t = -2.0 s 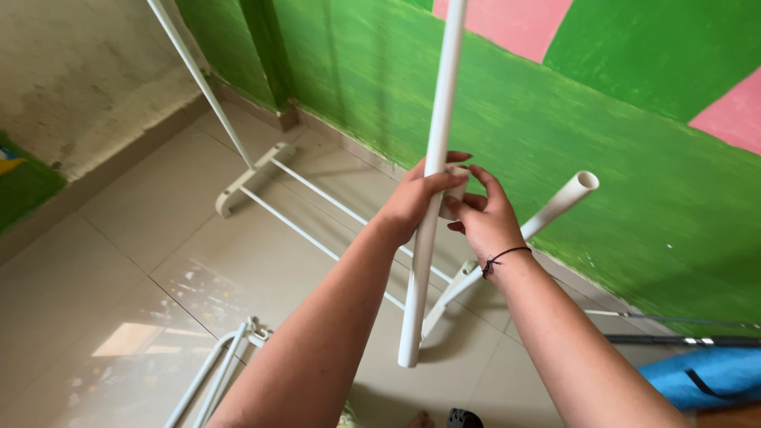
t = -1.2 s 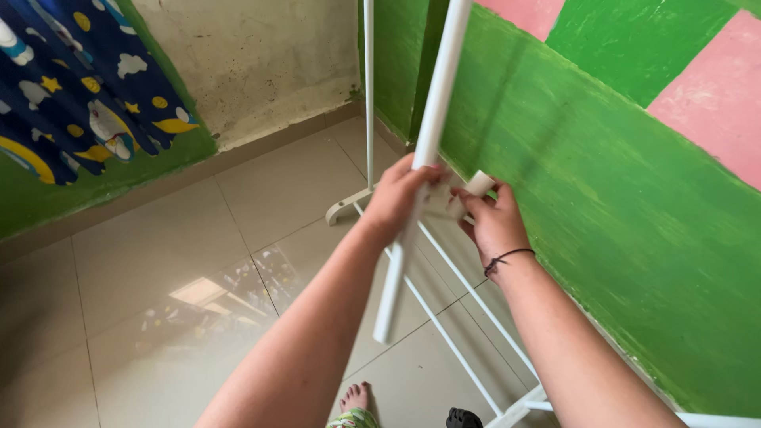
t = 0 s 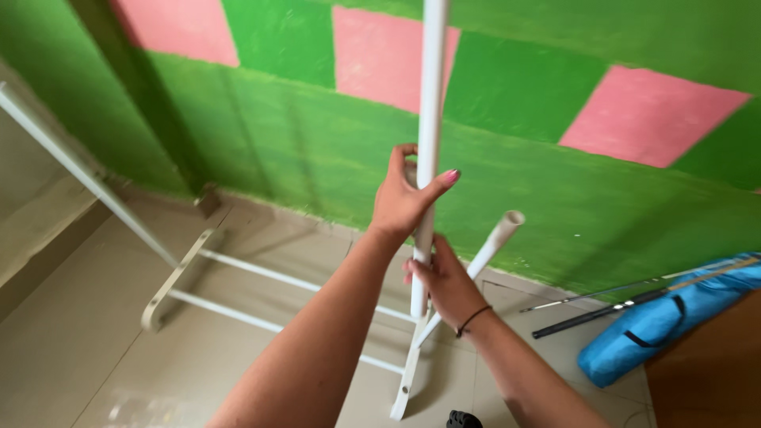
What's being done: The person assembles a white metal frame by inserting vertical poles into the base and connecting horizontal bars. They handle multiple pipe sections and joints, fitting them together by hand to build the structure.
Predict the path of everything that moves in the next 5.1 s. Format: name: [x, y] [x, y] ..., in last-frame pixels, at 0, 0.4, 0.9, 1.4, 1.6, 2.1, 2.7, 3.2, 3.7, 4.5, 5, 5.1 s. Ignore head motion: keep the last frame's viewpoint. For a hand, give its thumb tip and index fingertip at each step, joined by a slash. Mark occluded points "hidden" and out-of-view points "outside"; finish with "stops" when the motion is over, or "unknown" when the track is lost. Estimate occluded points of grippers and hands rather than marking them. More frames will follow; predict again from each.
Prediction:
white metal pole: [428, 137] [610, 83] [610, 97] [605, 105] [595, 111] [561, 125] [567, 127] [567, 127] [567, 127] hidden hidden hidden
short white plastic connector sleeve: [410, 174] hidden hidden hidden hidden [477, 232] [463, 226] [481, 212] [334, 216] [103, 234] [58, 137] [50, 122]
left hand: [444, 170]/[421, 163] [491, 192]/[496, 190] [534, 233]/[520, 213] [526, 232]/[511, 212] [524, 234]/[513, 220] [508, 241]/[495, 217] [473, 226]/[474, 215] [465, 187]/[476, 194] [318, 208]/[319, 202] [82, 236]/[80, 228] [40, 146]/[42, 145] [37, 134]/[38, 135]
right hand: [411, 261]/[413, 240] [537, 172]/[551, 141] [546, 170]/[565, 139] [538, 175]/[557, 145] [532, 177]/[549, 150] [506, 190]/[521, 171] [518, 224]/[547, 209] [470, 212]/[481, 192] [321, 222]/[323, 207] [96, 239]/[94, 229] [57, 138]/[62, 126] [48, 122]/[61, 114]

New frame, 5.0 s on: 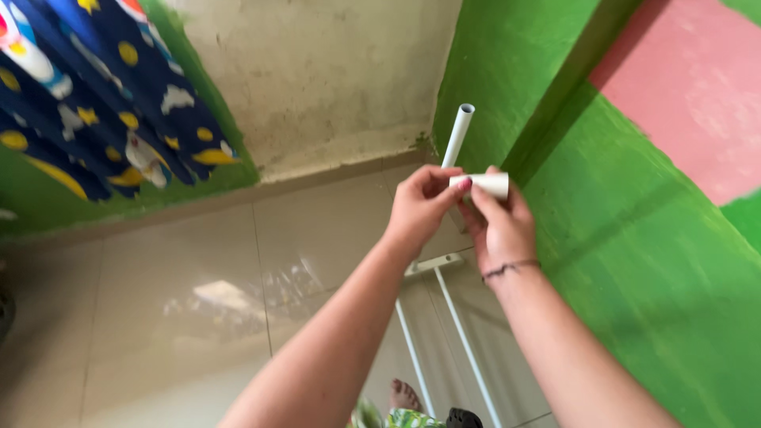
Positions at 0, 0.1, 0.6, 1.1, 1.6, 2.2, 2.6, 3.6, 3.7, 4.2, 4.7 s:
short white plastic connector sleeve: [480, 184] [483, 158] [480, 103] [477, 97] [474, 101] [471, 102] [471, 102] hidden hidden hidden hidden
left hand: [462, 185]/[459, 178] [465, 166]/[462, 160] [442, 128]/[438, 115] [454, 98]/[473, 105] [472, 101]/[476, 91] [448, 117]/[425, 86] [413, 175]/[368, 125] [158, 370]/[71, 309] [134, 392]/[40, 334] outside outside
right hand: [481, 190]/[490, 172] [484, 160]/[495, 151] [471, 108]/[492, 88] [469, 103]/[487, 86] [468, 114]/[479, 98] [471, 95]/[498, 55] [389, 174]/[407, 119] [131, 361]/[152, 282] [97, 413]/[104, 318] outside outside

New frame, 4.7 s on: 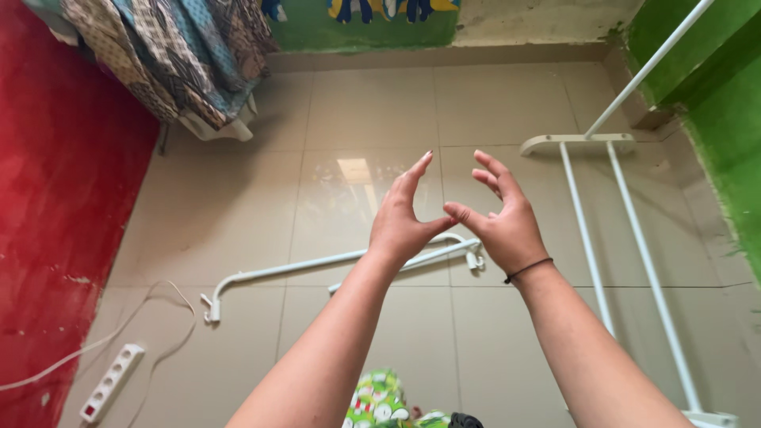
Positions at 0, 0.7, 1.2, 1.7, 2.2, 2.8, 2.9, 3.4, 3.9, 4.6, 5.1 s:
white metal pole: [409, 264] [409, 264] [409, 264] [409, 264] [388, 253] [383, 251] [383, 251] [370, 257] [364, 272] [381, 264] [384, 200]
left hand: [459, 221]/[428, 151] [385, 251]/[380, 235] [382, 248]/[381, 232] [388, 253]/[388, 239] [379, 262]/[382, 253] [383, 258]/[385, 250] [382, 258]/[384, 249] [371, 260]/[376, 250] [363, 274]/[365, 262] [377, 274]/[383, 259] [382, 215]/[388, 193]
right hand: [446, 210]/[479, 155] [395, 249]/[408, 228] [388, 241]/[396, 227] [390, 247]/[395, 237] [390, 251]/[394, 241] [389, 257]/[392, 241] [389, 258]/[394, 236] [379, 261]/[382, 246] [376, 276]/[375, 259] [403, 279]/[399, 262] [424, 233]/[421, 194]

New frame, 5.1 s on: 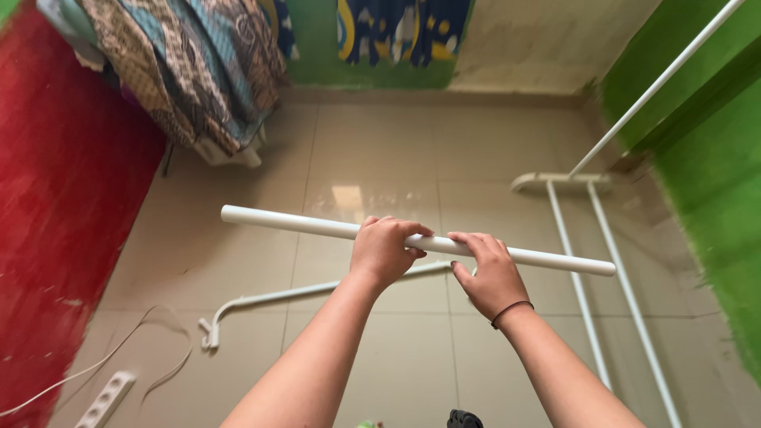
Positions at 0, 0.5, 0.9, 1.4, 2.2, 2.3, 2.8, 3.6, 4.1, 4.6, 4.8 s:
white metal pole: [433, 244] [474, 263] [529, 252] [709, 193] [675, 127] [671, 122] [733, 69] outside outside outside outside
left hand: [424, 253]/[428, 238] [425, 272]/[403, 257] [518, 265]/[500, 248] [673, 204]/[641, 202] [642, 143]/[643, 122] [636, 136]/[621, 125] [690, 83]/[682, 77] outside outside outside outside
right hand: [455, 266]/[451, 238] [497, 276]/[507, 260] [551, 275]/[560, 263] [727, 213]/outside [677, 130]/[669, 131] [685, 129]/[687, 135] [706, 77]/[695, 80] outside outside outside outside

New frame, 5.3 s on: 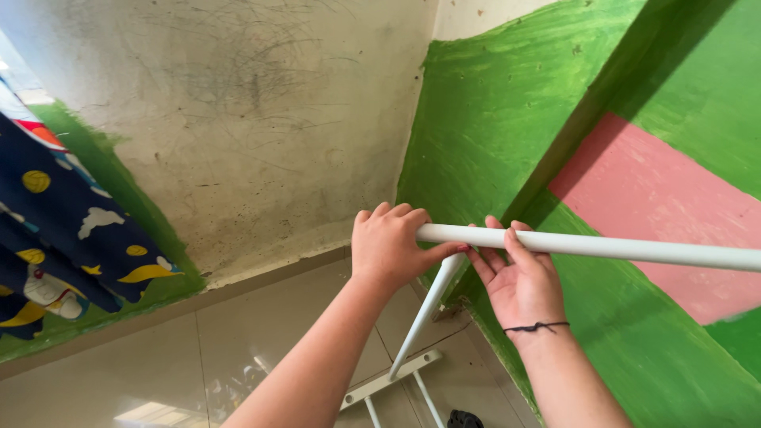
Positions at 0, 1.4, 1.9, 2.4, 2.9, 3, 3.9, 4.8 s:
white metal pole: [565, 244] [612, 175] [588, 125] [603, 130] [597, 135] [586, 138] [575, 149] [589, 156]
left hand: [463, 252]/[422, 229] [494, 262]/[482, 242] [495, 259]/[485, 254] [496, 266]/[484, 247] [498, 279]/[479, 263] [499, 280]/[482, 262] stops
right hand: [511, 233]/[513, 225] [525, 213]/[548, 195] [501, 216]/[523, 188] [506, 215]/[527, 189] [506, 213]/[527, 185] [502, 218]/[521, 191] [497, 221]/[518, 194] [503, 216]/[519, 208]

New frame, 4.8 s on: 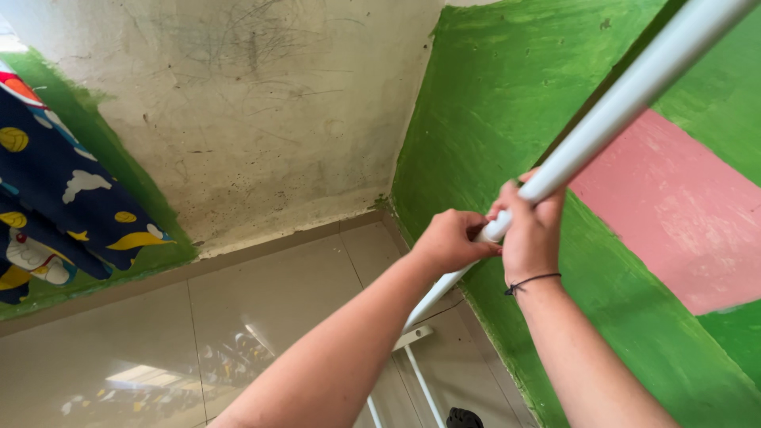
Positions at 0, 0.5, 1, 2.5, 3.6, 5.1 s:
white metal pole: [601, 125] [662, 95] [613, 100] [451, 208] [419, 210] [422, 220]
left hand: [498, 253]/[487, 231] [496, 244]/[485, 224] [512, 196]/[500, 164] [410, 223]/[405, 206] [379, 220]/[362, 203] [428, 228]/[410, 212]
right hand: [508, 185]/[524, 178] [605, 105]/[613, 107] [530, 154]/[537, 148] [415, 228]/[410, 200] [523, 222]/[522, 205] [429, 237]/[426, 211]

